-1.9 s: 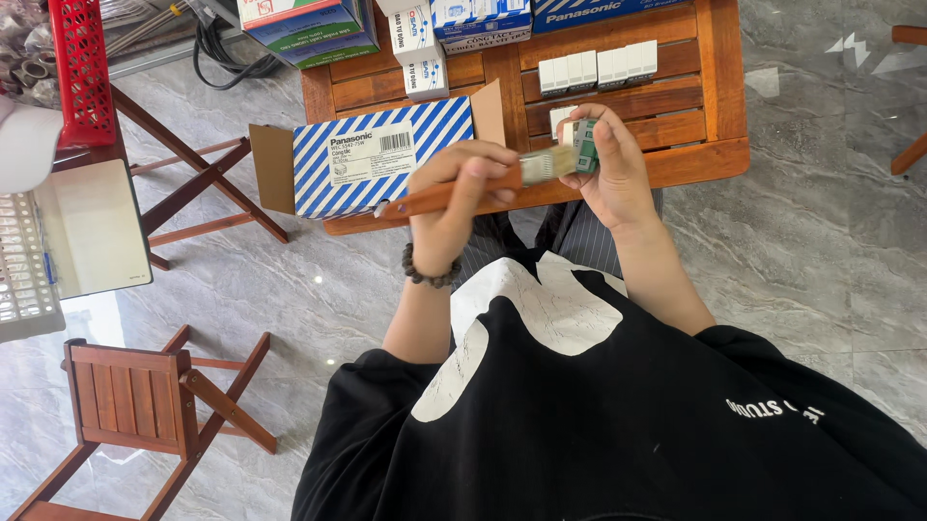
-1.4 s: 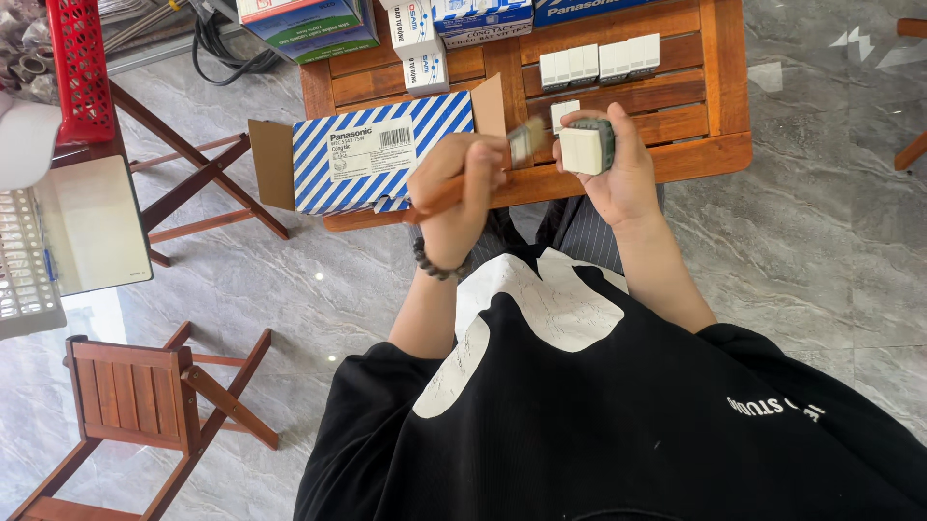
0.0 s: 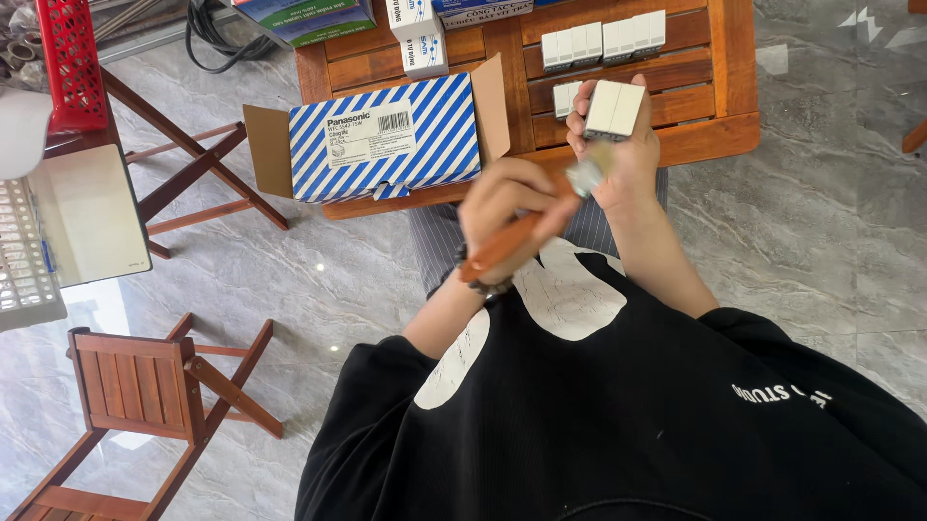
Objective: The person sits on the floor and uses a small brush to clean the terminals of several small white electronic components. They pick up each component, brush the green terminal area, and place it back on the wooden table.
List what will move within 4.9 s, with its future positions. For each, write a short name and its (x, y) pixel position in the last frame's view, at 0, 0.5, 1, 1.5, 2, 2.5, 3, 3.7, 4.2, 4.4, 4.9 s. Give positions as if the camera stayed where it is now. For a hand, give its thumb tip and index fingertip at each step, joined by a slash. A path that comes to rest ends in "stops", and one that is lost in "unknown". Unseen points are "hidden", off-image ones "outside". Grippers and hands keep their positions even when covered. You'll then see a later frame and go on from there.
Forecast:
paintbrush with orange wooden handle: (536, 217) (518, 189) (486, 137) (523, 138) (532, 139) (523, 123) (523, 107) stops
white switch module with green back: (614, 111) (604, 121) (578, 142) (636, 111) (634, 101) (615, 104) (595, 113) (558, 138) (566, 137) (577, 136) (555, 142)
left hand: (569, 198)/(549, 202) (538, 157)/(521, 178) (506, 99)/(494, 142) (562, 130)/(537, 133) (525, 161)/(538, 135) (511, 157)/(532, 126) (556, 124)/(558, 83) (546, 119)/(563, 102) (551, 138)/(559, 94) (572, 158)/(568, 95) (543, 124)/(555, 103)
right hand: (642, 79)/(585, 89) (654, 91)/(588, 98) (611, 140)/(566, 117) (684, 82)/(620, 79) (684, 69)/(620, 74) (615, 111)/(609, 77) (598, 120)/(597, 70) (560, 171)/(561, 107) (572, 146)/(565, 107) (581, 121)/(571, 106) (554, 169)/(551, 106)

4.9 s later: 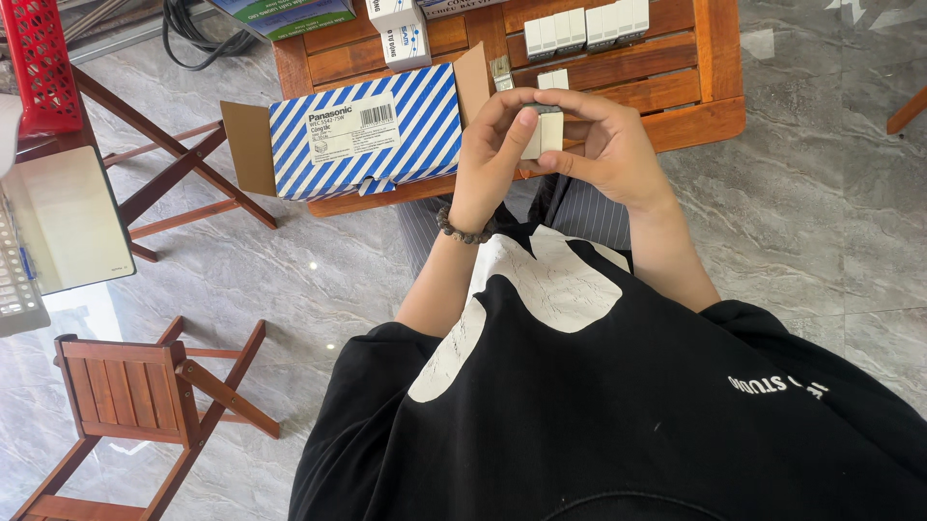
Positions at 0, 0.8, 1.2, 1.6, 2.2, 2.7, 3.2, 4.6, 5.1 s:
white switch module with green back: (542, 132) (566, 132) (544, 136) (556, 127) (551, 139) (536, 131) (421, 148) (288, 163) (319, 169)
left hand: (529, 114)/(541, 92) (562, 150)/(560, 92) (533, 116)/(546, 93) (551, 149)/(553, 91) (542, 120)/(550, 111) (553, 158)/(533, 96) (447, 168)/(417, 122) (296, 184)/(280, 146) (316, 186)/(308, 157)
right hand: (541, 160)/(537, 95) (572, 113)/(554, 98) (544, 149)/(538, 103) (554, 151)/(550, 89) (553, 120)/(542, 99) (543, 120)/(541, 86) (472, 179)/(456, 103) unknown

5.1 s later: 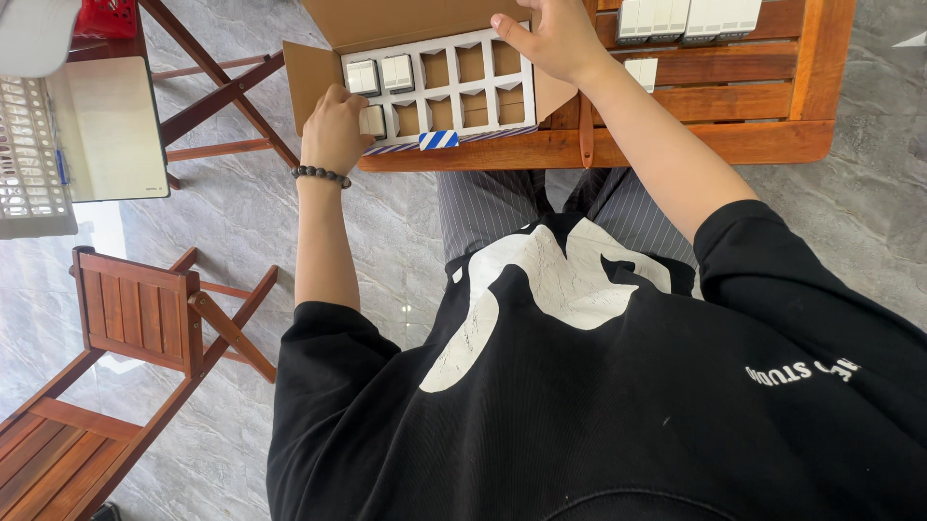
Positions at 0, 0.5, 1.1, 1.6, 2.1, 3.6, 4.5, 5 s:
paintbrush with orange wooden handle: (585, 107) (585, 107) (585, 107) (585, 107) (613, 135) (924, 117) (850, 103) (846, 127)
white switch module with green back: (640, 74) (640, 74) (640, 74) (640, 74) (640, 74) (661, 86) (667, 92) (712, 92)
left hand: (365, 139)/(363, 107) (362, 138)/(362, 105) (514, 183)/(512, 154) (588, 185)/(608, 117) (574, 167)/(598, 158) (673, 155)/(668, 163) (639, 155)/(632, 155) (606, 161)/(618, 170)

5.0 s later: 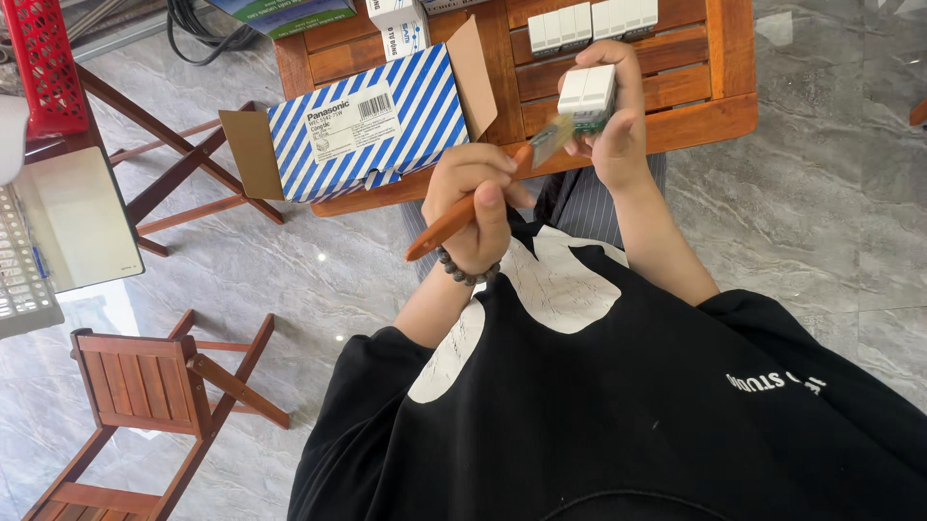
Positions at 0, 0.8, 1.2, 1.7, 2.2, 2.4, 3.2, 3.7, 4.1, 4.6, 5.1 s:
paintbrush with orange wooden handle: (492, 190) (518, 167) (466, 131) (486, 165) (431, 148) (440, 164) (473, 163) (478, 172) (469, 163) (491, 190) (462, 168)
white switch module with green back: (587, 98) (606, 88) (589, 102) (577, 116) (577, 109) (572, 114) (573, 135) (579, 135) (582, 134) (590, 108) (582, 130)
left hand: (488, 185)/(511, 188) (519, 160)/(537, 165) (469, 136)/(495, 132) (498, 138)/(504, 171) (440, 122)/(453, 153) (445, 131)/(453, 171) (499, 129)/(494, 182) (502, 132)/(492, 185) (492, 128)/(492, 180) (519, 184)/(510, 207) (478, 127)/(481, 190)
right hand: (628, 124)/(582, 69) (654, 65)/(611, 61) (621, 83)/(584, 77) (610, 79)/(551, 105) (608, 71)/(551, 88) (598, 68)/(549, 87) (576, 97)/(567, 114) (583, 98)/(575, 117) (581, 99)/(577, 117) (591, 115)/(583, 92) (613, 116)/(569, 115)

